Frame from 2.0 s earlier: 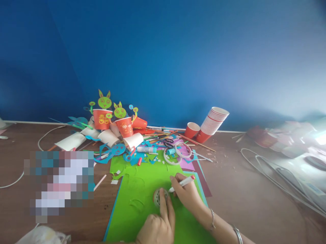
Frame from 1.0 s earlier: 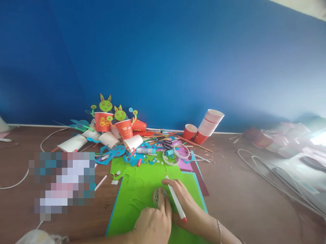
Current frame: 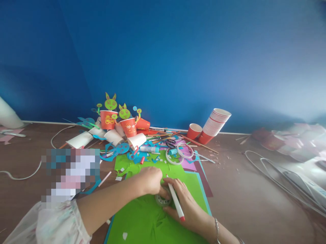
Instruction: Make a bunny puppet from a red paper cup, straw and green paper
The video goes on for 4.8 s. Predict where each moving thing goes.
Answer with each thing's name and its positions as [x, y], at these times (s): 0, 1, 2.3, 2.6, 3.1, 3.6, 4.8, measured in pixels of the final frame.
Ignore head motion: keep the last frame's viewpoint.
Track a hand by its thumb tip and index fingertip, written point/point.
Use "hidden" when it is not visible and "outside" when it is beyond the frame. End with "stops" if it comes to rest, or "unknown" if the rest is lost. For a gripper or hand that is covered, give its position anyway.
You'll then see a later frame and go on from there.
white marker with red end: [176, 201] hidden [157, 224] [165, 227] [186, 222] [189, 203] [193, 187]
left hand: [170, 200]/[158, 186] [171, 203]/[154, 194] [171, 203]/[155, 192] [171, 203]/[155, 193] [171, 203]/[155, 193] [170, 203]/[155, 193] [172, 201]/[154, 189]

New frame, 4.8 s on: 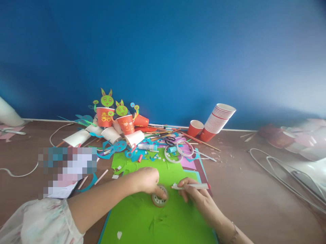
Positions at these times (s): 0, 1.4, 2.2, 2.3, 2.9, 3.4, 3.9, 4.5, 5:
white marker with red end: [192, 186] [192, 180] [195, 195] [196, 196] [182, 210] [178, 214] [176, 207] [184, 197] [182, 214]
small clear tape roll: [159, 197] [172, 199] [173, 203] [173, 203] [173, 201] [172, 202] [169, 201] [172, 199] [172, 199]
left hand: [169, 200]/[151, 188] [175, 217]/[172, 194] [176, 218]/[170, 199] [178, 217]/[170, 197] [179, 213]/[171, 197] [172, 210]/[170, 198] [170, 204]/[168, 198] [181, 214]/[168, 197] [177, 208]/[170, 196]
right hand: [183, 183]/[179, 190] [190, 174]/[186, 177] [187, 191]/[187, 196] [188, 191]/[189, 195] [181, 202]/[182, 211] [178, 200]/[180, 212] [177, 199]/[174, 199] [179, 195]/[179, 198] [179, 199]/[179, 208]

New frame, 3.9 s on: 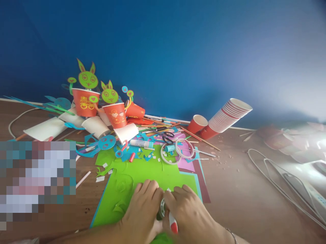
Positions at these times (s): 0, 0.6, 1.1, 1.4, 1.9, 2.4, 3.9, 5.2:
white marker with red end: [172, 221] [183, 211] [179, 232] [186, 226] [198, 195] [196, 196] [189, 235] [196, 229]
small clear tape roll: [163, 209] [166, 207] [166, 207] [167, 207] [171, 205] [178, 205] stops
left hand: [164, 213]/[162, 205] [176, 226]/[162, 204] [171, 218]/[164, 203] [172, 224]/[164, 202] [176, 226]/[169, 197] [183, 227]/[176, 199] [178, 215]/[174, 200] [184, 215]/[174, 200]
right hand: [173, 211]/[170, 212] [177, 207]/[177, 213] [176, 212]/[176, 225] [180, 207]/[180, 217] [188, 185]/[183, 185] [188, 188]/[183, 186] [185, 214]/[186, 227] [188, 212]/[185, 219]

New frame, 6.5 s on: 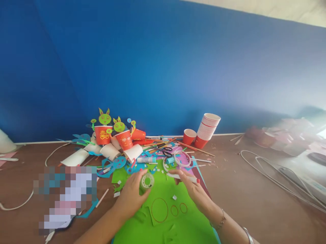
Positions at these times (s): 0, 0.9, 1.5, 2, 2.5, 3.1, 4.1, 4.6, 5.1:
white marker with red end: [183, 178] [181, 152] [178, 157] [178, 156] [179, 159] [177, 154] [173, 156] stops
small clear tape roll: [147, 182] hidden hidden hidden hidden [130, 180] stops
white and blue glue stick: [146, 160] [146, 160] [152, 159] [152, 157] [154, 158] stops
left hand: [146, 186]/[146, 171] [152, 165]/[159, 161] [146, 163]/[151, 161] [148, 161]/[154, 156] [149, 160]/[154, 154] [145, 157]/[152, 152] [141, 165]/[142, 166] unknown
right hand: [179, 172]/[171, 174] [182, 144]/[184, 154] [179, 147]/[182, 157] [179, 147]/[183, 157] [178, 150]/[183, 160] [178, 148]/[177, 153] [173, 150]/[174, 158] stops

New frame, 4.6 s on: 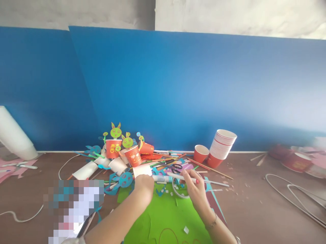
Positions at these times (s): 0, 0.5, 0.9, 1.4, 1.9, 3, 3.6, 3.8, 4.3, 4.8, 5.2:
white marker with red end: [182, 178] [182, 177] [179, 189] [175, 184] [158, 172] [152, 188] [152, 188] [154, 186] [173, 182] [212, 199] [211, 207]
red marker cap: hidden hidden [160, 174] [163, 182] hidden [138, 192] [138, 192] hidden hidden hidden hidden
black-handled scissors: [177, 168] [177, 168] [177, 168] [177, 168] [177, 170] [201, 199] [187, 187] [181, 180] [179, 173] stops
right hand: [183, 170]/[184, 181] [183, 170]/[183, 179] [180, 187]/[178, 192] [180, 175]/[176, 185] [181, 161]/[175, 162] [194, 201]/[187, 194] [187, 192]/[182, 187] [182, 181]/[179, 178] [167, 196]/[164, 179] [210, 187]/[194, 191] [208, 199]/[201, 207]

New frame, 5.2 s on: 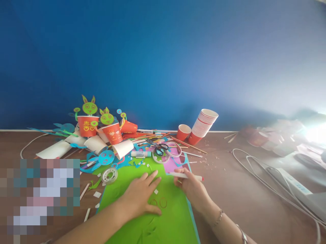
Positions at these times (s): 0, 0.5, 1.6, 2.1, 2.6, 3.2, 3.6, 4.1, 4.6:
white marker with red end: [185, 176] [184, 199] [182, 199] [181, 197] [180, 195] [180, 193] [181, 194] [183, 196] [183, 198]
left hand: [159, 217]/[161, 179] [153, 210]/[157, 178] [154, 204]/[156, 177] stops
right hand: [183, 169]/[177, 177] [170, 195]/[177, 199] [170, 198]/[176, 201] [169, 195]/[175, 200] [169, 191]/[175, 197] [167, 188]/[174, 194] [169, 189]/[176, 195] [172, 192]/[178, 197] [172, 196]/[179, 201]

